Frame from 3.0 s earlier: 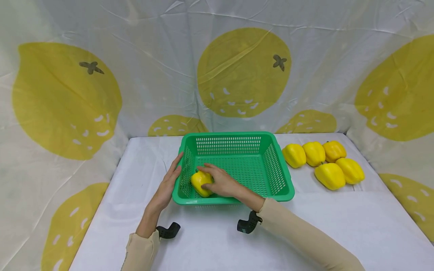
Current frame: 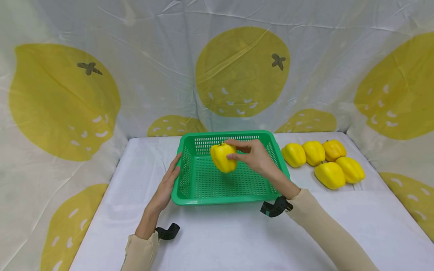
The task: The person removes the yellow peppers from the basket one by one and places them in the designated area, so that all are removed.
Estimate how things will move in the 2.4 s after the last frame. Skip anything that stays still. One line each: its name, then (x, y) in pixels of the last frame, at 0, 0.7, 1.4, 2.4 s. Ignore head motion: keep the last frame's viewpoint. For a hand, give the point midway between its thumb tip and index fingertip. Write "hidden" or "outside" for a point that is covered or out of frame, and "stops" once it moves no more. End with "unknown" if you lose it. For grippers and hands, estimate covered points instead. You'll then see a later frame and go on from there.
yellow bell pepper: (224, 157) (276, 144) (307, 168) hidden
right hand: (221, 150) (278, 135) (306, 160) unknown

